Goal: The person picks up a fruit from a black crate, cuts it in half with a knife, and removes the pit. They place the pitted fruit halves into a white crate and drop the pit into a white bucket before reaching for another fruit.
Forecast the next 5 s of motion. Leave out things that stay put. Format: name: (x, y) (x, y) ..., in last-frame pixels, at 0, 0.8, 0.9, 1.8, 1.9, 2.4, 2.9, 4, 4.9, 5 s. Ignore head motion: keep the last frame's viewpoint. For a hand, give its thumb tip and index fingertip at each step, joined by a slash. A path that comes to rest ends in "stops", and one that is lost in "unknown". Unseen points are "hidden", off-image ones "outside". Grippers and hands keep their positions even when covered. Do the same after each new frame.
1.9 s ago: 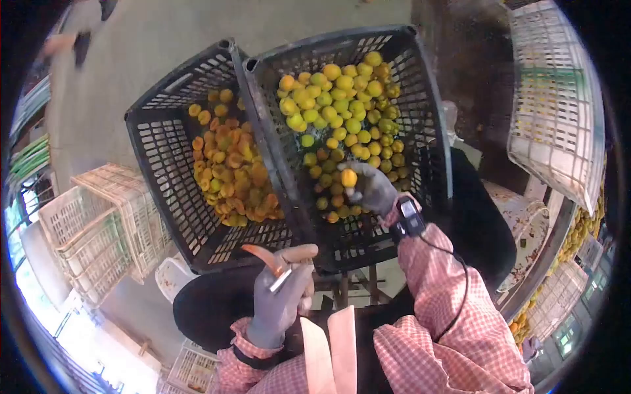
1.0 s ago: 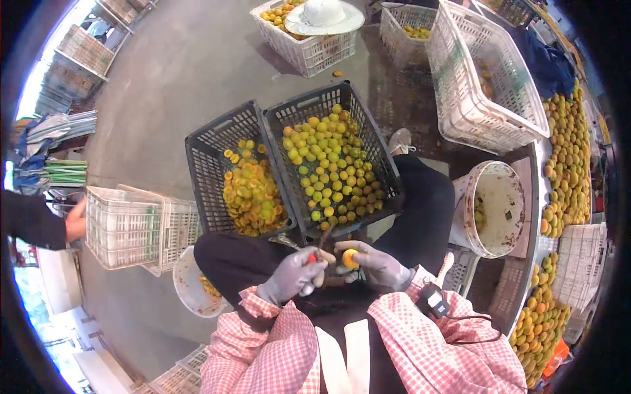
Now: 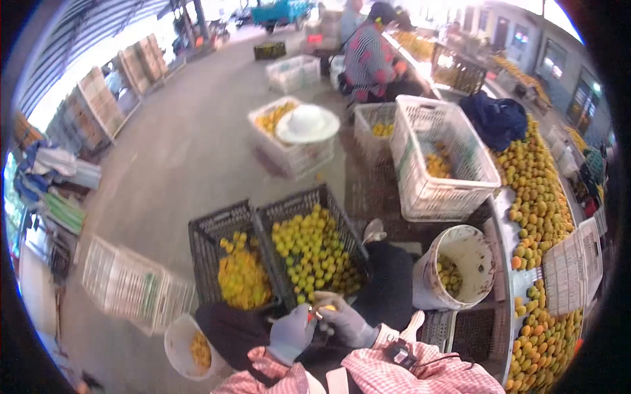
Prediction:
curved knife with red handle: (313, 314) (302, 305) (305, 308) (310, 308) (311, 305) (311, 305) (311, 316) (314, 327) stops
yellow plum: (328, 310) (329, 300) (324, 305) (319, 314) (322, 310) (325, 310) (326, 313) (322, 327) (339, 307) (340, 310)
left hand: (317, 318)/(308, 312) (310, 314)/(310, 309) (312, 316)/(310, 313) (306, 313)/(302, 303) (303, 313)/(301, 300) (318, 321)/(317, 295) (313, 324)/(311, 314) (319, 340)/(309, 329) (321, 331)/(313, 306) (320, 334)/(311, 312)
right hand: (321, 309)/(317, 298) (346, 287)/(326, 289) (339, 293)/(320, 291) (313, 316)/(318, 305) (312, 316)/(315, 302) (326, 316)/(318, 301) (327, 323)/(319, 306) (313, 337)/(312, 316) (340, 319)/(329, 292) (340, 324)/(330, 296)

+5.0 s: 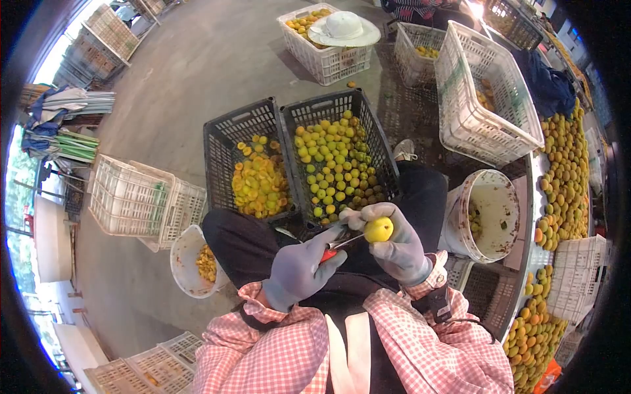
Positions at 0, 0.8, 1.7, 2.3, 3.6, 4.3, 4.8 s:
curved knife with red handle: (336, 246) (337, 235) (313, 216) (339, 236) (342, 218) (324, 206) (342, 223)
yellow plum: (379, 230) (365, 224) (372, 218) (372, 223) (368, 202) (359, 209) (356, 233)
left hand: (345, 258)/(339, 228) (336, 245)/(327, 229) (324, 228)/(324, 227) (339, 247)/(338, 220) (346, 231)/(334, 220) (336, 216)/(336, 206) (357, 250)/(345, 210)
right hand: (376, 248)/(368, 208) (356, 241)/(353, 211) (375, 236)/(370, 198) (357, 248)/(355, 206) (367, 207)/(361, 185) (375, 199)/(361, 197) (364, 206)/(340, 216)

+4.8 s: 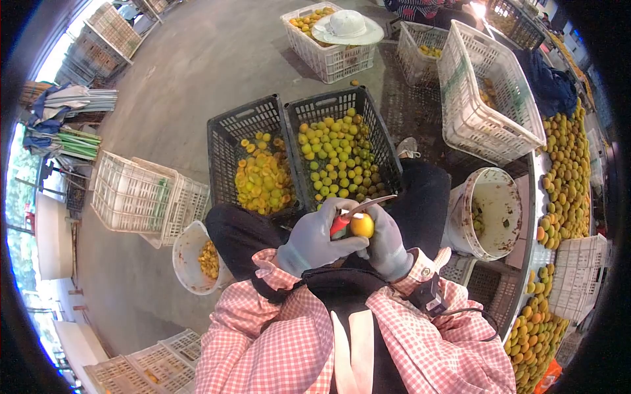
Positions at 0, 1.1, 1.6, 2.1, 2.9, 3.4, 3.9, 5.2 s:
curved knife with red handle: (348, 216) (360, 212) (362, 210) (361, 194) (366, 205) (340, 179) (285, 163) (295, 187)
yellow plum: (362, 226) (361, 219) (366, 216) (371, 200) (365, 207) (360, 196) (356, 188) (345, 245)
left hand: (363, 243)/(351, 203) (372, 227)/(351, 213) (380, 232)/(358, 194) (376, 198)/(367, 196) (376, 212)/(359, 198) (347, 180)/(354, 183) (289, 171)/(318, 187) (301, 189)/(323, 207)
right hand: (370, 199)/(346, 210) (367, 196)/(353, 205) (369, 201)/(352, 199) (391, 188)/(372, 196) (369, 186)/(353, 200) (364, 179)/(363, 186) (360, 164)/(348, 185) (345, 238)/(334, 236)

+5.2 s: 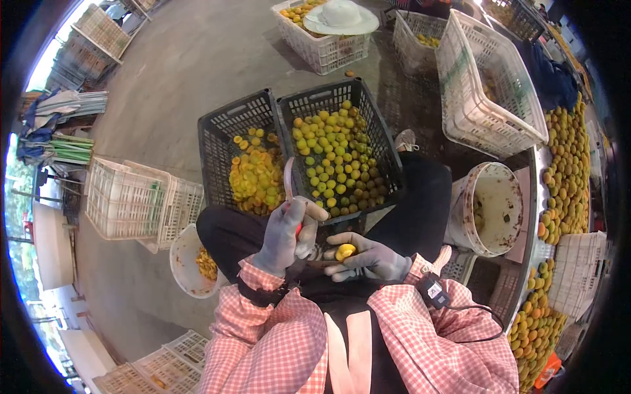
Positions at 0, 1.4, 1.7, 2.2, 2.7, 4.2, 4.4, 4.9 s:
curved knife with red handle: (291, 197) (285, 200) (291, 214) (274, 225) (273, 216) (228, 217) (245, 238) (293, 269)
yellow plum: (345, 253) (336, 258) (343, 255) (342, 252) (343, 251) (349, 253) (342, 257) (346, 273)
left hand: (297, 199)/(321, 217) (306, 199)/(331, 201) (312, 211)/(341, 201) (297, 225)/(325, 224) (296, 212)/(322, 215) (244, 221)/(282, 216) (273, 250)/(304, 241) (337, 275)/(344, 263)
right hand: (345, 247)/(334, 244) (342, 249)/(326, 244) (339, 252)/(330, 244) (336, 261)/(331, 246) (334, 259)/(334, 245) (338, 262)/(335, 245) (337, 266)/(330, 241) (335, 282)/(329, 262)

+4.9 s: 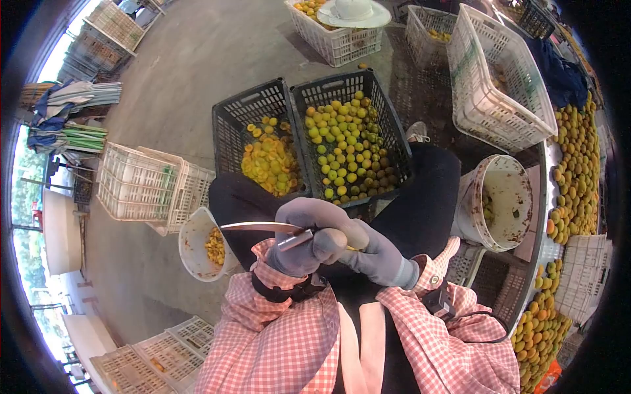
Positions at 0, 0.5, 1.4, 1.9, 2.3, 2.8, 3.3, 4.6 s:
curved knife with red handle: (294, 230) (308, 209) (296, 188) (324, 204) (279, 184) (352, 243) (289, 184) (296, 181)
yellow plum: (350, 247) (348, 249) (353, 231) (347, 229) (343, 227) (342, 228) (342, 229) (336, 233)
left hand: (337, 237)/(346, 229) (351, 216)/(358, 225) (328, 185)/(344, 194) (364, 219)/(368, 223) (299, 178)/(324, 186) (375, 246)/(383, 243) (309, 179)/(329, 189) (319, 178)/(339, 190)
right hand: (338, 256)/(334, 235) (336, 261)/(331, 237) (337, 240)/(336, 222) (333, 256)/(327, 244) (334, 238)/(331, 219) (333, 258)/(323, 239) (332, 239)/(327, 221) (338, 236)/(321, 218)

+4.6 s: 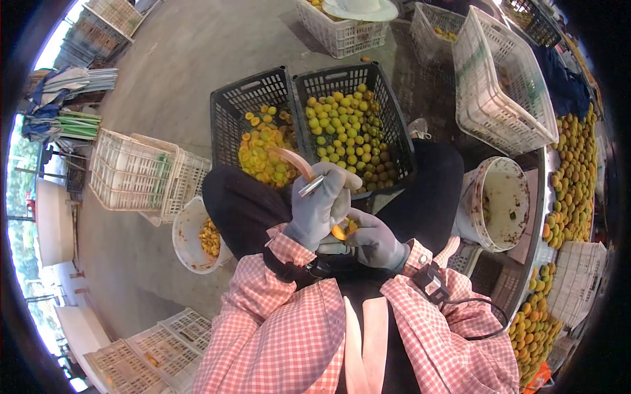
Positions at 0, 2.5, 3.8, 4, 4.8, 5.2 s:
curved knife with red handle: (308, 174) (240, 115) (274, 114) (275, 118) stops
left hand: (334, 172)/(352, 185) (245, 112)/(255, 131) (285, 109)/(293, 133) (287, 113)/(295, 136) (289, 114)/(298, 129) (291, 114)/(298, 137)
right hand: (346, 232)/(328, 212) (369, 176)/(371, 175) (353, 162)/(354, 151) (358, 170)/(358, 161) (359, 194)/(353, 191) (337, 186)/(334, 180)

